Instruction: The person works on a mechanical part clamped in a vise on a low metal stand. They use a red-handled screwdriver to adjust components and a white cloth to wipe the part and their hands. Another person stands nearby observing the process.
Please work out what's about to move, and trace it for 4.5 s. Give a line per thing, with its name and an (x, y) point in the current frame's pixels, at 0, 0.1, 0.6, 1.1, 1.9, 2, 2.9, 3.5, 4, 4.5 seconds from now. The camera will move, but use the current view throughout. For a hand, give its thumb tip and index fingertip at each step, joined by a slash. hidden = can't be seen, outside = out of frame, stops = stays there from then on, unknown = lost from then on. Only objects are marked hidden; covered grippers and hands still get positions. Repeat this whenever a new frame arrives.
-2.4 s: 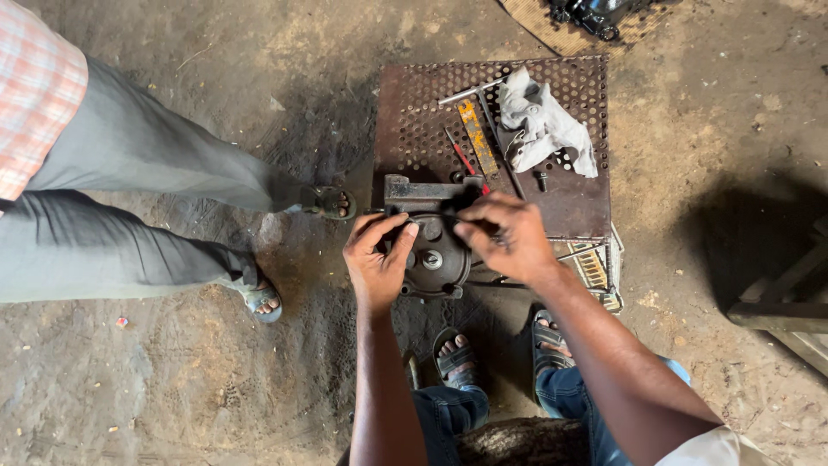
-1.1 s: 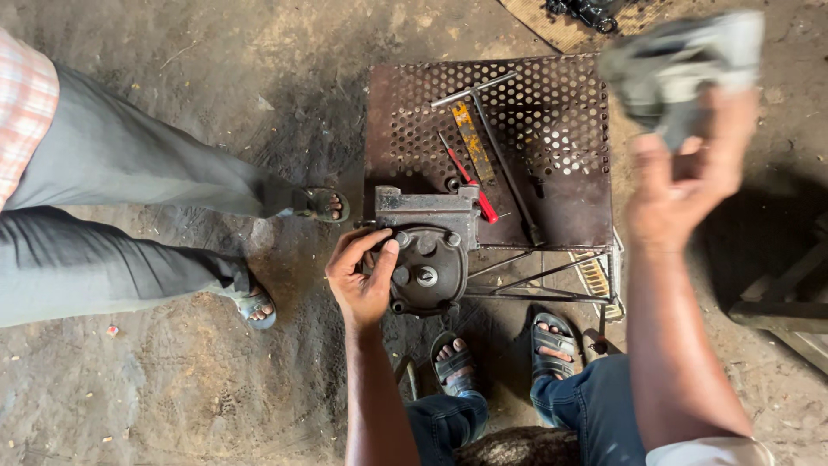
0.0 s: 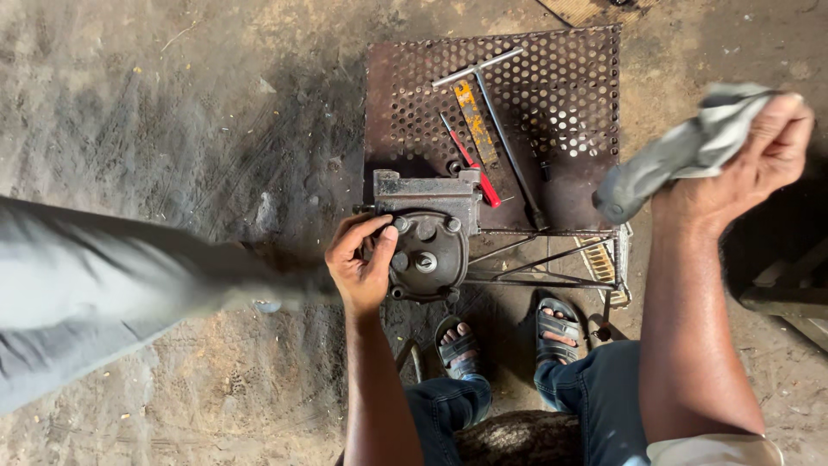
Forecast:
white cloth: (686, 145) (664, 142) (559, 105) (567, 121) (593, 102) (582, 100) stops
left hand: (392, 229)/(385, 215) (392, 230)/(385, 215) (399, 230)/(387, 213) (399, 231)/(388, 215) (396, 231)/(387, 216) (396, 232)/(387, 217) (428, 272)/(422, 252) (435, 260)/(427, 249) (440, 268)/(430, 250) (442, 261)/(429, 251)
right hand: (778, 111)/(744, 116) (749, 108)/(730, 125) (593, 131)/(597, 111) (613, 118)/(621, 124) (619, 116)/(629, 107) (597, 121)/(608, 101) (579, 140)/(581, 138) (565, 147)/(570, 141) (556, 150)/(560, 143) (550, 153)/(553, 147)

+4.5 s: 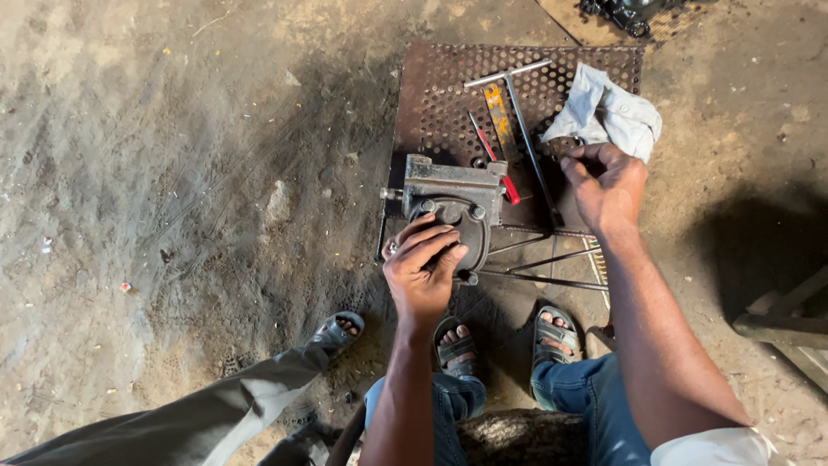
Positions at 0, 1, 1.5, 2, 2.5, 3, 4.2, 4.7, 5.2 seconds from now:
red-handled screwdriver: (495, 162) (495, 162) (495, 162) (495, 162) (495, 162) (495, 162) (495, 162) (574, 144) (483, 216)
right hand: (571, 162)/(573, 157) (578, 159)/(580, 155) (569, 162)/(572, 160) (573, 161)/(575, 155) (496, 218)/(490, 197) (482, 221)/(477, 204) (510, 203)/(518, 178) (593, 123)/(598, 116) (515, 193)/(522, 169)

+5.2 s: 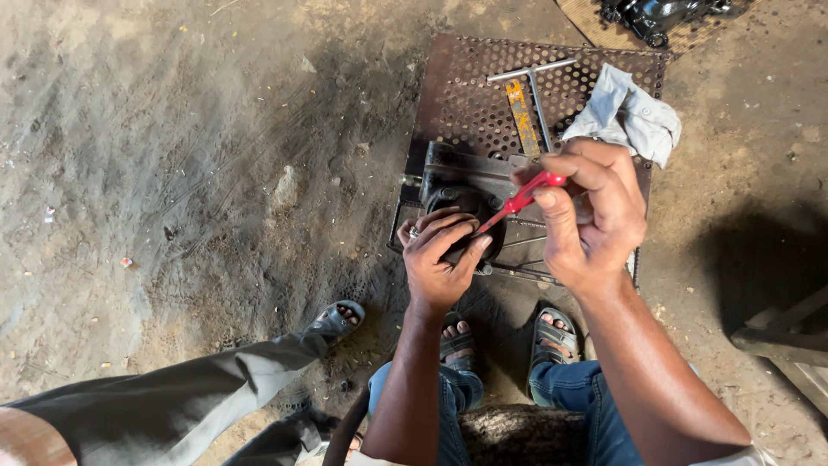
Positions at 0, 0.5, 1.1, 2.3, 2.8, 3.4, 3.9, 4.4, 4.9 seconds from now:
red-handled screwdriver: (520, 201) (497, 222) hidden (512, 217) hidden hidden hidden (503, 224) (517, 222)
right hand: (544, 185)/(552, 162) (508, 226)/(523, 202) (493, 251)/(499, 228) (506, 228)/(518, 206) (477, 221)/(488, 203) (487, 235)/(491, 209) (487, 240)/(492, 221) (500, 247)/(500, 212) (507, 233)/(507, 204)

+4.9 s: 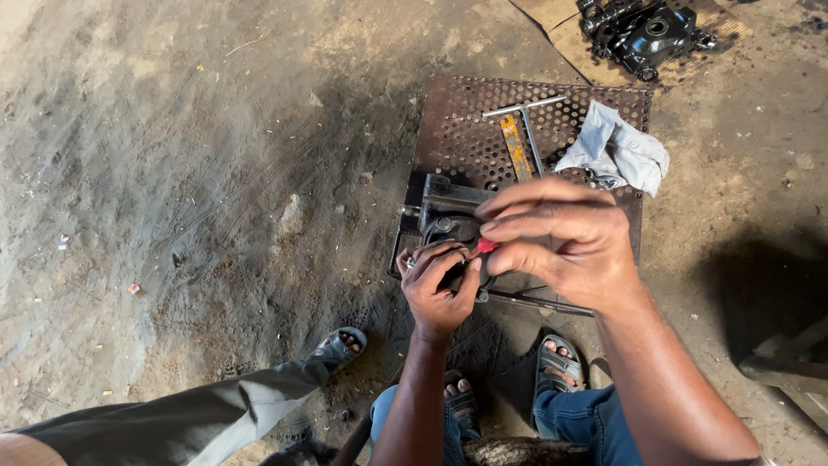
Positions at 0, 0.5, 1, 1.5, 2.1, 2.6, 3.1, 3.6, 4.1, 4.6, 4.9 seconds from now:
red-handled screwdriver: (484, 247) (484, 248) (481, 248) (482, 244) (483, 246) (488, 243) (500, 243) (482, 241) (482, 247) (495, 236) (535, 203)
right hand: (495, 258)/(494, 231) (493, 262)/(493, 230) (491, 258)/(492, 236) (490, 257)/(496, 233) (487, 255)/(477, 237) (478, 270)/(495, 230) (470, 268)/(521, 234) (489, 257)/(479, 210) (486, 263)/(475, 234) (495, 248)/(496, 216) (530, 207)/(554, 165)

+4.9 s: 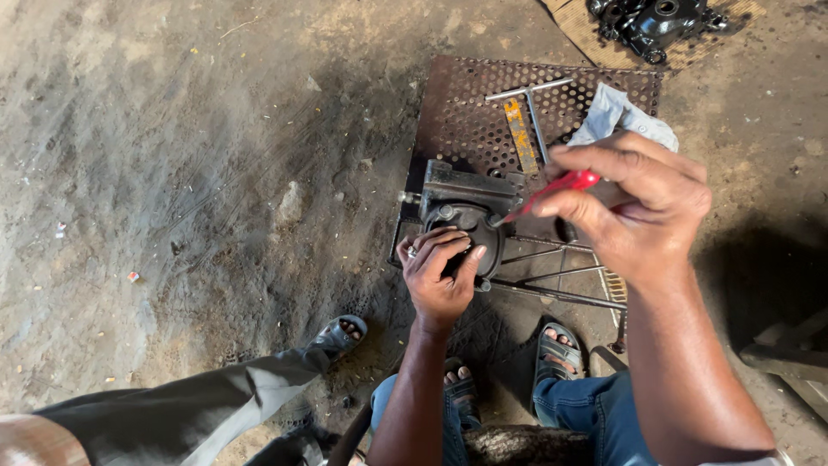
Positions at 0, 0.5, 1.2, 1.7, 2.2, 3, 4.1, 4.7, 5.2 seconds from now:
red-handled screwdriver: (551, 193) (627, 115) (530, 171) stops
short dark bolt: hidden (589, 190) (589, 190) (589, 190) (589, 190) (572, 171) (437, 276) (445, 282) (443, 282)
left hand: (481, 247)/(468, 244) (477, 249)/(463, 244) (433, 239)/(428, 223) (444, 231)/(436, 212) (453, 222)/(446, 210) (431, 229)/(428, 215) (457, 283)/(431, 265) (447, 281)/(438, 268) (451, 282)/(433, 274)
right hand: (540, 196)/(566, 152) (619, 105)/(646, 111) (531, 198)/(540, 190) (511, 210)/(507, 204) (492, 240)/(505, 228) (573, 178)/(578, 170) (468, 249)/(456, 232) (499, 229)/(497, 210) (498, 232)/(496, 214)

